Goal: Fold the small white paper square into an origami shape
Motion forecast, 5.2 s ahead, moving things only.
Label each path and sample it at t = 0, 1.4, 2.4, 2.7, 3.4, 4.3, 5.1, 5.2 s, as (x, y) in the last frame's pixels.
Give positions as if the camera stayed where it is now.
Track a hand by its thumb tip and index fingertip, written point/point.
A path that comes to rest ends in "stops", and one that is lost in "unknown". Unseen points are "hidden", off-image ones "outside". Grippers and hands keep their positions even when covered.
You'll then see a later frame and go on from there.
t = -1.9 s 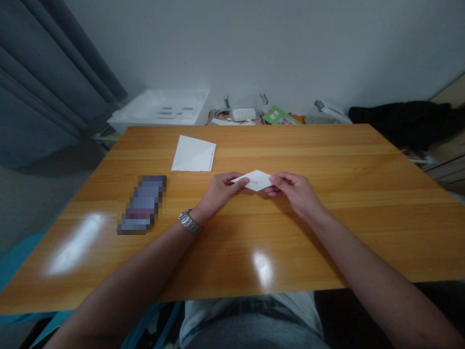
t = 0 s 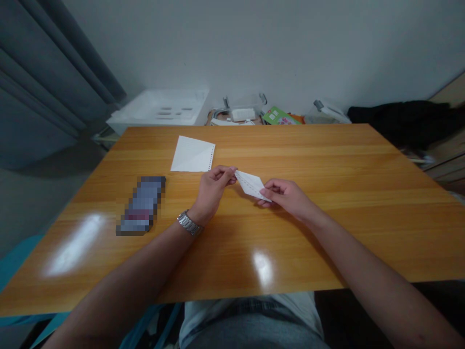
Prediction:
left hand: (236, 168)/(237, 172) (257, 202)/(259, 185) stops
right hand: (259, 191)/(261, 195) (257, 193)/(256, 178) (255, 196)/(255, 178) (254, 196)/(255, 178) (254, 196)/(256, 177) (270, 196)/(272, 178) (254, 201)/(256, 180) (254, 201)/(257, 181)

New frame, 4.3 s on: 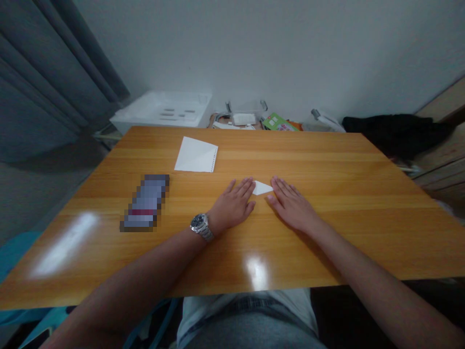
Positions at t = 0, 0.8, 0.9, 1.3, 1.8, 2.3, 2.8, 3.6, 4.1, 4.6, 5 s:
left hand: (255, 203)/(256, 185) (255, 202)/(256, 185) (255, 201)/(257, 185) (254, 195)/(258, 180) (246, 195)/(250, 180) (238, 193)/(243, 178) (248, 201)/(256, 191) (245, 204)/(253, 198) (247, 202)/(250, 185) (246, 201)/(250, 185) (251, 196)/(255, 183)
right hand: (270, 198)/(271, 181) (254, 201)/(257, 182) (254, 202)/(257, 183) (257, 201)/(257, 183) (256, 202)/(257, 182) (255, 203)/(258, 183) (255, 203)/(256, 183) (254, 197)/(253, 180) stops

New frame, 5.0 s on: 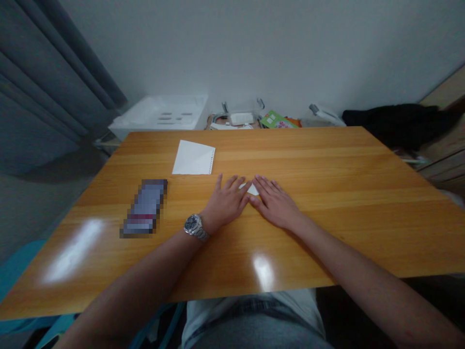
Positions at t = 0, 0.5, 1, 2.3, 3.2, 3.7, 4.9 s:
left hand: (249, 197)/(253, 183) (251, 195)/(252, 183) (248, 196)/(251, 187) (252, 199)/(250, 198) (253, 198)/(252, 197) (251, 195)/(249, 195) (249, 192)/(250, 187)
right hand: (250, 200)/(253, 181) (252, 198)/(253, 181) (259, 194)/(254, 187) (257, 199)/(253, 199) (256, 199)/(253, 199) (256, 194)/(257, 196) (256, 192)/(254, 192)

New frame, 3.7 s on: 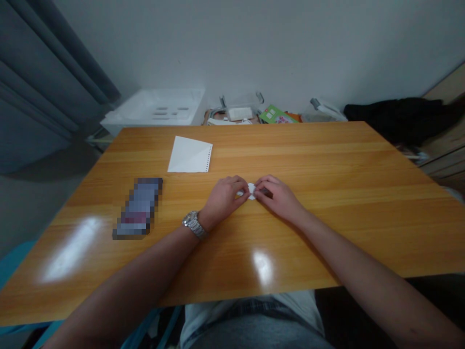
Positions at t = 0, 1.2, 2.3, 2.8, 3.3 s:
left hand: (250, 193)/(248, 193) (248, 190)/(249, 185) stops
right hand: (255, 193)/(256, 194) (255, 190)/(253, 190) (254, 189)/(254, 184) stops

